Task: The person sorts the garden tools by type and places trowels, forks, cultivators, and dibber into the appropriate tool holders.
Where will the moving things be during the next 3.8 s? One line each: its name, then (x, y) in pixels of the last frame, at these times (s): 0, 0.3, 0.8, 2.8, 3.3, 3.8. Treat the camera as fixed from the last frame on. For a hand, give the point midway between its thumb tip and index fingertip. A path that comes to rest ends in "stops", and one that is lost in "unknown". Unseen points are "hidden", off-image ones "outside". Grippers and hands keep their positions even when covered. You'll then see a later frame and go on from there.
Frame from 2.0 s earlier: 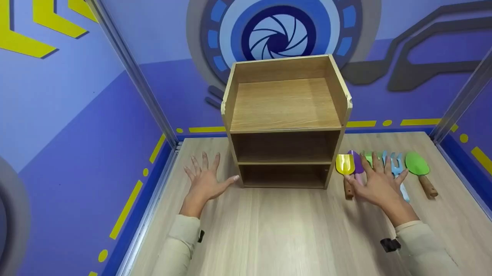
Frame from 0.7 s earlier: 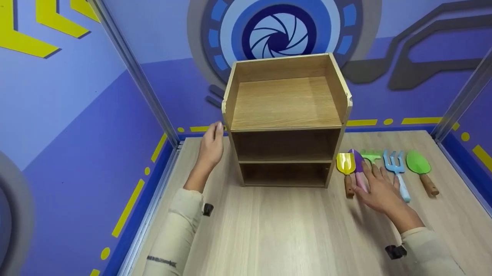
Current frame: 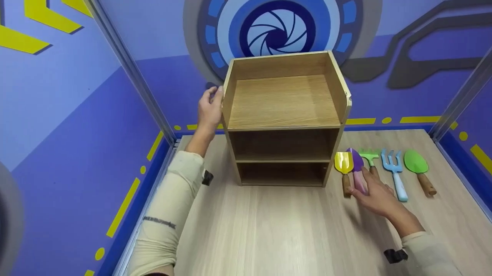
left hand: (223, 92) (232, 96) stops

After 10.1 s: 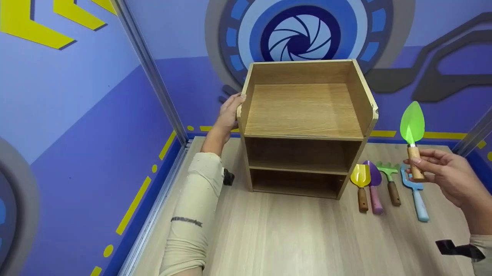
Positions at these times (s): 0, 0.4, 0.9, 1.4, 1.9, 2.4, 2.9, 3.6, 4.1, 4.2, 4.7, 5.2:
green trowel with wooden handle: (412, 141) (408, 132) (392, 130) (367, 131) (336, 129) (310, 121) (291, 114) (281, 111) (277, 110) (276, 109) (272, 107) (267, 103)
right hand: (412, 159) (409, 152) (394, 153) (371, 154) (342, 151) (315, 139) (296, 132) (283, 126) (278, 122) (278, 121) (274, 117) (268, 113)

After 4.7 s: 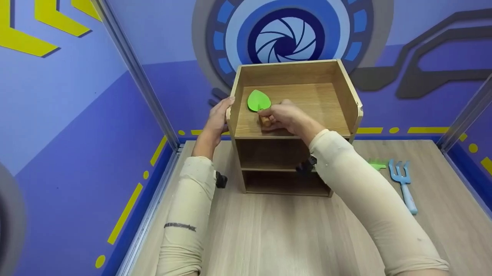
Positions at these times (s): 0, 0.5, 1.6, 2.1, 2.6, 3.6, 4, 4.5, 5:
right hand: (263, 118) (258, 115) (257, 109) (258, 109) (257, 108) (258, 109) (259, 109) (258, 109) (262, 107)

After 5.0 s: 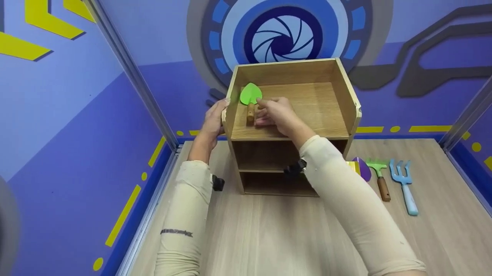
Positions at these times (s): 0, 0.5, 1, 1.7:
right hand: (259, 108) (282, 109) (314, 137) (356, 155)

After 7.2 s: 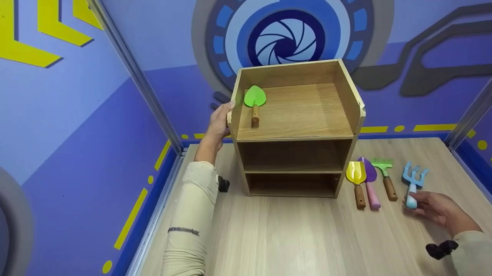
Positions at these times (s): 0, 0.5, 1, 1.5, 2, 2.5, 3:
light blue garden fork: (414, 185) (409, 180) (399, 169) (392, 164) (383, 158) (379, 152) (379, 142)
right hand: (412, 196) (407, 192) (398, 182) (393, 179) (385, 174) (383, 169) (384, 161)

